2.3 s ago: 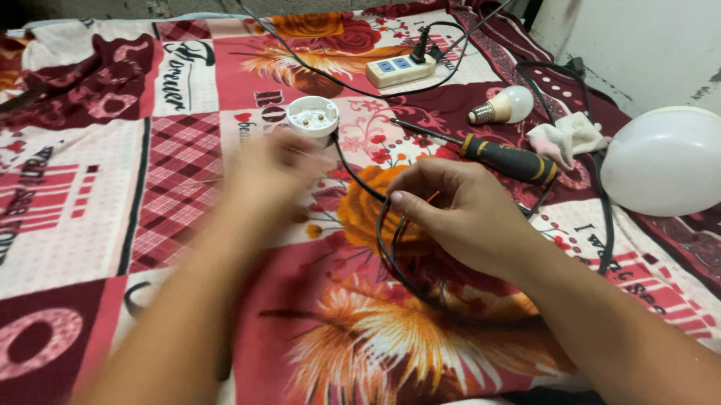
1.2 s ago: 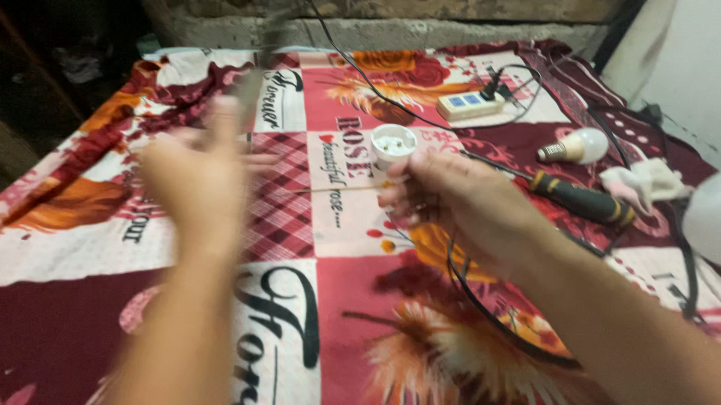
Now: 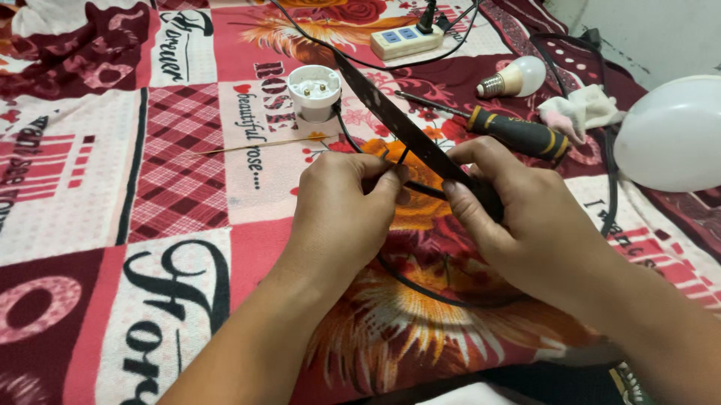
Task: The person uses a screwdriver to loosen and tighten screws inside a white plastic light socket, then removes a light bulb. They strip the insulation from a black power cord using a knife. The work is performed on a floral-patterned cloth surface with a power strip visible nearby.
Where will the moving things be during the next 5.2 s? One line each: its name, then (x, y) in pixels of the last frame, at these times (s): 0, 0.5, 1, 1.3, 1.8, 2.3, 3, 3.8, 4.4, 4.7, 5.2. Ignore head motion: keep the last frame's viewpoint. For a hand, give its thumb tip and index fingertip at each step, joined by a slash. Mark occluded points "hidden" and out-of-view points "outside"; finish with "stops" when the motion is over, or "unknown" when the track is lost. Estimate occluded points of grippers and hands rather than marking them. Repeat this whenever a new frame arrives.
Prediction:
large knife with dark blade: (434, 158) (422, 167) (413, 165) (410, 152) (414, 150) (447, 125) (448, 124) (432, 165) (424, 154) (429, 151) (424, 155)
left hand: (396, 175)/(398, 178) (390, 175)/(391, 178) (383, 180)/(394, 171) (393, 186)/(404, 174) (393, 178)/(396, 170) (402, 163)/(405, 174) (395, 169)/(386, 173) (391, 163)/(380, 183) (384, 151)/(380, 175) (386, 144)/(382, 170) (383, 149)/(390, 166)
right hand: (451, 191)/(449, 160) (444, 208)/(439, 177) (446, 211)/(435, 175) (438, 200)/(429, 161) (436, 196)/(433, 164) (441, 155)/(439, 158) (444, 153)/(449, 168) (452, 205)/(444, 190) (439, 195)/(428, 187) (435, 182)/(431, 188) (434, 188)/(421, 192)

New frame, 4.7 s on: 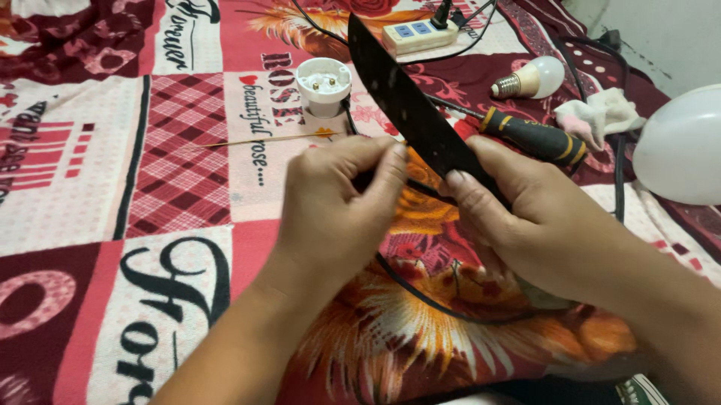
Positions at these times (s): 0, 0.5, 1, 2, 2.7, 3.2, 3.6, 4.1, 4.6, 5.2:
large knife with dark blade: (445, 152) (440, 156) (475, 128) (499, 121) (467, 154) (458, 159) (444, 156) (445, 160) (448, 173) (491, 113)
black power cord: (462, 318) (462, 320) (474, 331) (479, 334) (471, 326) (463, 321) (457, 320) (469, 336) (470, 327) (484, 335)
left hand: (401, 144)/(395, 171) (397, 148)/(404, 166) (409, 156)/(422, 168) (437, 165)/(439, 167) (419, 164)/(411, 176) (413, 163)/(419, 165) (410, 158)/(415, 148) (411, 164)/(407, 161) (400, 153)/(398, 155) (427, 150)/(418, 167)
right hand: (451, 185)/(445, 191) (449, 191)/(434, 194) (453, 153)/(456, 161) (475, 146)/(457, 141) (489, 203)/(487, 199) (477, 209)/(470, 199) (452, 199)/(447, 195) (443, 193)/(439, 190) (451, 211)/(453, 215) (468, 126)/(476, 148)

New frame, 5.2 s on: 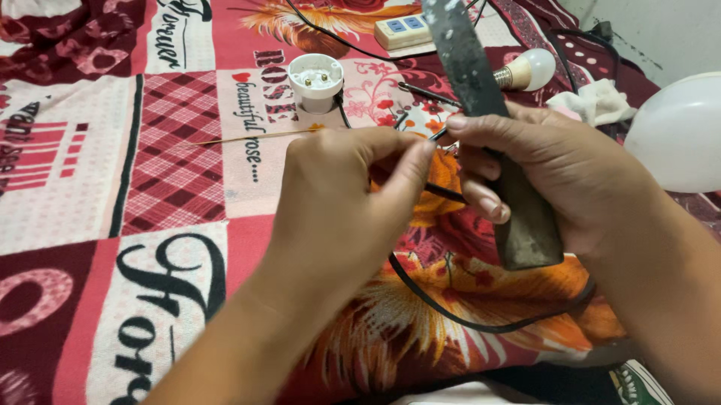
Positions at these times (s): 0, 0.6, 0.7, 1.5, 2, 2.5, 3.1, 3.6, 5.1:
large knife with dark blade: (484, 107) (497, 91) (495, 92) (463, 144) (452, 138) (447, 149) (496, 119) (478, 170) hidden
black power cord: (479, 327) (487, 337) (477, 334) (454, 302) (443, 296) (437, 294) (452, 299) (459, 305) (453, 318)
left hand: (421, 145)/(413, 163) (431, 144)/(475, 157) (432, 148)/(463, 153) (411, 148)/(415, 168) (417, 151)/(405, 192) (402, 160)/(370, 194) (430, 167)/(408, 183) (437, 154)/(442, 153) (456, 191)/(453, 184)
right hand: (461, 121)/(470, 142) (489, 111)/(467, 124) (480, 114)/(462, 126) (478, 181)/(473, 182) (457, 177)/(445, 175) (455, 182)/(440, 182) (499, 139)/(505, 155) (470, 189)/(499, 153) (472, 191)/(464, 191)

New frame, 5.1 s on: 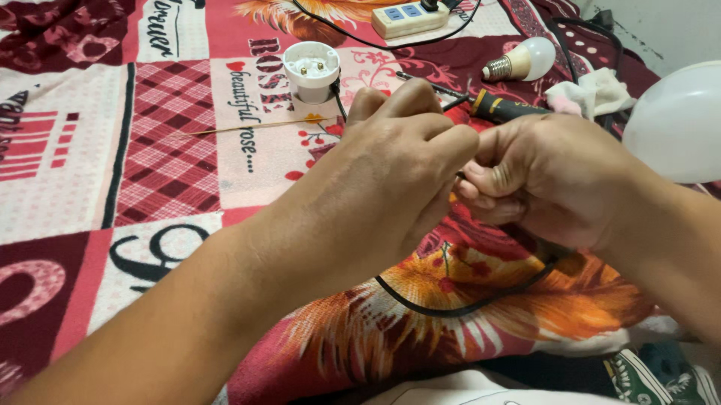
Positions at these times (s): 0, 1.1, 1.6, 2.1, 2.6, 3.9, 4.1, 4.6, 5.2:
black power cord: (451, 313) (475, 334) (500, 319) (465, 317) (459, 310) (459, 323) (457, 321) (460, 332) (498, 359)
left hand: (453, 184)/(450, 176) (447, 163)/(417, 185) (444, 160)/(459, 182) (431, 157)/(437, 161) (429, 156)/(428, 165) (431, 173)/(414, 149) (431, 167)/(429, 165) (430, 178)/(430, 194) (454, 150)/(446, 165)
right hand: (469, 184)/(461, 184) (479, 170)/(478, 166) (498, 143)/(479, 150) (465, 148)/(452, 181) (464, 151)/(456, 156) (458, 207)/(462, 196) (455, 199)/(448, 195) (465, 162)/(456, 175) (456, 152)/(482, 142)

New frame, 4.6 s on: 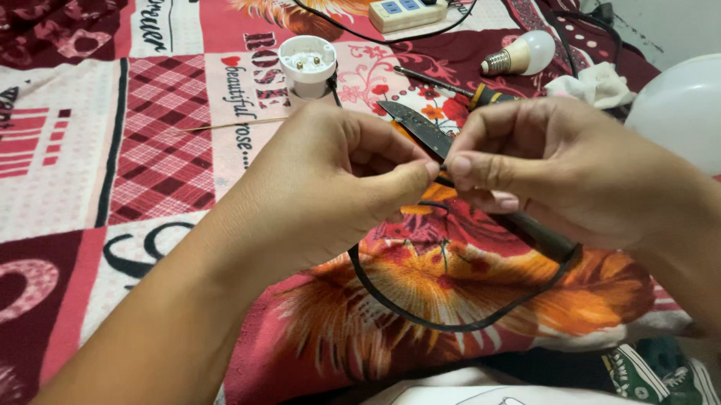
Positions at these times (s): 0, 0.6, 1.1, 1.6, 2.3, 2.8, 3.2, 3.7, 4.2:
black power cord: (456, 327) (494, 354) (474, 328) (486, 338) (479, 337) (481, 326) (481, 331) (463, 325) (463, 329)
left hand: (427, 172)/(426, 189) (451, 144)/(443, 160) (446, 140)/(447, 142) (431, 167)/(430, 179) (425, 169)/(411, 186) (430, 146)/(423, 157) (426, 157)/(420, 168) (416, 170)/(406, 179) (415, 164)/(416, 167)
right hand: (462, 157)/(452, 170) (453, 146)/(480, 136) (467, 129)/(456, 130) (449, 172)/(444, 161) (437, 167)/(442, 167) (456, 138)/(444, 146) (455, 173)/(438, 172) (448, 160)/(445, 166) (447, 153)/(434, 160)

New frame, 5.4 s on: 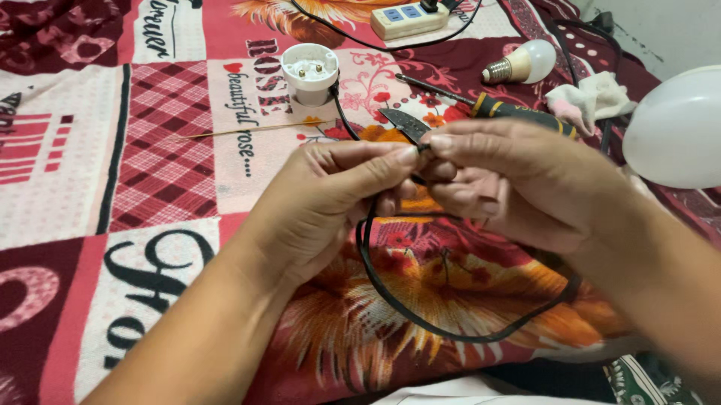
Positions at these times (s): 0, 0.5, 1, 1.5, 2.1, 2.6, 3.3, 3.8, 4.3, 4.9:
large knife with dark blade: (415, 129) (415, 129) (415, 129) (415, 129) (415, 129) (478, 163) (453, 181) (446, 174) (434, 157) (449, 111)
black power cord: (462, 337) (470, 336) (467, 333) (466, 333) (462, 329) (456, 326) (461, 320) (458, 317) (457, 318) (478, 328)
left hand: (402, 156)/(422, 160) (416, 160)/(421, 166) (416, 161)/(424, 164) (413, 170)/(411, 169) (411, 169)/(408, 196) (384, 207)/(377, 212) (391, 166)/(376, 171) (392, 165)/(385, 163) (398, 165)/(393, 158) (419, 162)/(415, 151)
right hand: (449, 143)/(435, 152) (443, 145)/(431, 156) (445, 161)/(435, 152) (451, 147)/(430, 175) (446, 179)/(432, 158) (494, 201)/(513, 183) (488, 212)/(487, 196) (469, 207)/(474, 178) (452, 180)/(455, 179) (450, 135)/(463, 162)

